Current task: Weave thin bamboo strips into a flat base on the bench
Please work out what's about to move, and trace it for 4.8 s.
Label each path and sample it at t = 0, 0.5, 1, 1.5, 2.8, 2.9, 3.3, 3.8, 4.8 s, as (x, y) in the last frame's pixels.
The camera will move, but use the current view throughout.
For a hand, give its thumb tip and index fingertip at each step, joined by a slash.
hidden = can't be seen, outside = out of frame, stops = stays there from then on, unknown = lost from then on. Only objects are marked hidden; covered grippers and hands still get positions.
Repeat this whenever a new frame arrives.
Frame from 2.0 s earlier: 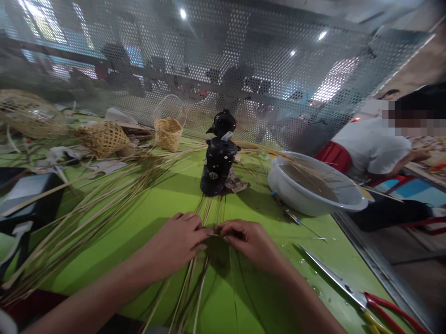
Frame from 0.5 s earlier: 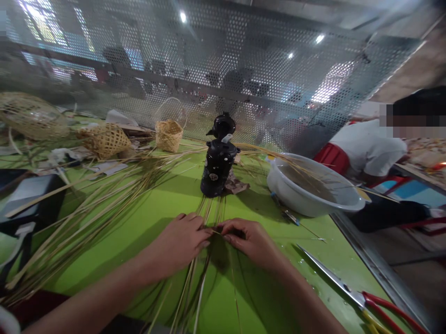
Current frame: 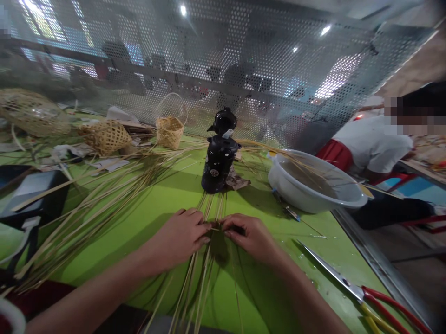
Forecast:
bunch of long bamboo strips: (203, 253) (206, 259) (205, 270) (203, 266) (200, 261) (199, 261) (202, 261) (200, 262) (201, 266)
single thin bamboo strip: (230, 232) (232, 235) (234, 237) (235, 240) (234, 234) stops
left hand: (207, 238)/(213, 230) (206, 253)/(204, 247) (207, 248)/(205, 250) (200, 244)/(201, 245) (204, 235)/(205, 236) (202, 232)/(203, 234) (201, 229)/(200, 231) (200, 244)/(191, 245) (193, 251)/(191, 256)
right hand: (226, 232)/(223, 235) (227, 232)/(223, 236) (228, 234)/(223, 237) (228, 240)/(223, 243) (226, 235)/(219, 235) (226, 232)/(215, 228) (222, 233)/(212, 234) (215, 233)/(213, 236) (215, 234)/(214, 237)

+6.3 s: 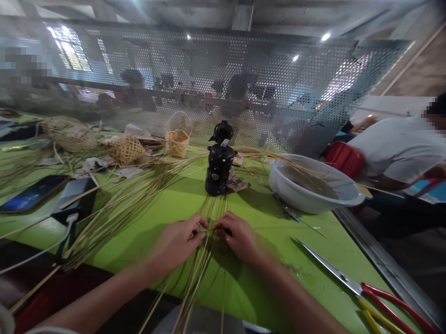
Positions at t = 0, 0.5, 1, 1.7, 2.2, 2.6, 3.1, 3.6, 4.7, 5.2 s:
left hand: (202, 234)/(206, 230) (201, 229)/(201, 233) (199, 225)/(199, 229) (208, 235)/(205, 231) (199, 238)/(205, 232) (182, 267)/(204, 250) (187, 269)/(200, 253) (191, 233)/(195, 227) (189, 226)/(189, 230) (188, 225)/(188, 230)
right hand: (218, 232)/(214, 233) (219, 230)/(208, 225) (219, 231)/(212, 230) (215, 227)/(214, 228) (214, 230)/(211, 232) (214, 230)/(212, 234) (214, 231)/(212, 234) (214, 233)/(211, 236) (218, 225)/(219, 230) (223, 222)/(220, 223)

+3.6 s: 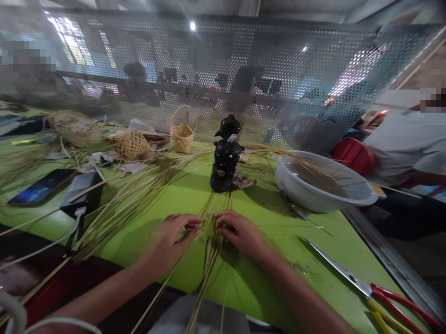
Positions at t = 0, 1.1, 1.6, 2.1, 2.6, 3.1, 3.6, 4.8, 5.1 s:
single thin bamboo strip: (238, 226) (238, 225) (238, 225) (238, 225) (238, 225) (239, 225) (237, 226) (222, 224) (221, 224)
left hand: (197, 229)/(201, 223) (195, 222)/(195, 226) (194, 221)/(193, 225) (193, 222)/(193, 226) (193, 221)/(193, 226) (192, 221)/(192, 226) (192, 220)/(192, 224) (188, 230)/(188, 235) (191, 236)/(190, 241)
right hand: (220, 229)/(217, 232) (223, 222)/(225, 226) (228, 219)/(225, 219) (229, 221)/(229, 223) (230, 220)/(230, 224) (260, 234)/(264, 241) (325, 249)/(317, 231) (209, 225)/(208, 225) (210, 223)/(208, 223)

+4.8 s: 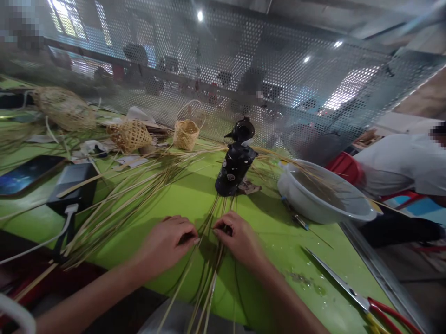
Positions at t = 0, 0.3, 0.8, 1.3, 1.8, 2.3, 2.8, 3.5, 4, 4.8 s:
single thin bamboo strip: (230, 231) (229, 231) (228, 231) (227, 230) (224, 229) (223, 229) (223, 230) (224, 228) (227, 229) (224, 218)
left hand: (196, 236)/(194, 242) (199, 243)/(197, 248) (206, 254)/(206, 251) (194, 258)/(202, 255) (173, 287)/(187, 288) (189, 244)/(195, 241) (186, 228)/(192, 229) (200, 227)/(199, 230) (197, 218)/(194, 223) (190, 194)/(187, 202)
right hand: (217, 231)/(215, 231) (217, 229)/(216, 230) (216, 229)/(213, 229) (215, 230)/(213, 231) (216, 229)/(214, 231) (214, 229)/(213, 230) (214, 231)/(213, 231) (217, 228)/(214, 227) (263, 234)/(257, 230) (252, 231)/(251, 234)

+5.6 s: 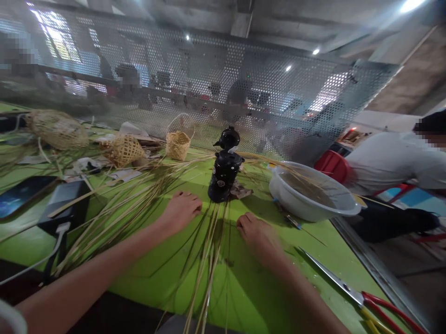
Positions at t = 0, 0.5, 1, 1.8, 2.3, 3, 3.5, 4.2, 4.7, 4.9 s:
single thin bamboo strip: (218, 218) (218, 213) (218, 208) (227, 206) (225, 207) (227, 209) (228, 206) (222, 212) stops
left hand: (198, 210)/(199, 213) (197, 207)/(198, 209) (198, 200)/(199, 203) (217, 207)/(219, 204) (223, 246)/(235, 222) (229, 246)/(237, 224) (213, 206)/(217, 203) (203, 206)/(204, 206) (204, 207)/(203, 207) (197, 205)/(203, 208)
right hand: (242, 225)/(241, 228) (242, 218)/(239, 221) (240, 213)/(237, 215) (255, 199)/(246, 188) (250, 192)/(245, 191) (250, 195)/(244, 194) (255, 201)/(248, 196) (245, 217)/(241, 216) (243, 217)/(240, 219) (243, 218)/(239, 220)

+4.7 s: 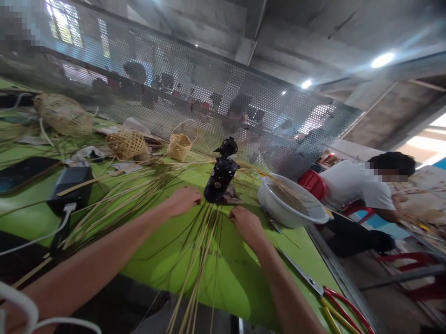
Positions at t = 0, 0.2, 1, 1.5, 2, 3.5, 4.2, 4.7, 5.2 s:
single thin bamboo strip: (216, 209) (216, 210) (220, 207) (217, 218) (217, 219) (214, 211) (221, 214) (218, 216) (216, 216)
left hand: (201, 205)/(199, 204) (195, 202)/(199, 206) (193, 205)/(197, 205) (199, 217)/(199, 215) (196, 228)/(199, 220) (193, 203)/(200, 206) (198, 209)/(203, 211) unknown
right hand: (233, 217)/(231, 219) (233, 218)/(230, 220) (244, 214)/(242, 215) (233, 222)/(232, 223) (233, 222)/(232, 223) (229, 219)/(226, 220) (252, 215)/(248, 215) (243, 226)/(237, 225) (236, 224)/(232, 225)

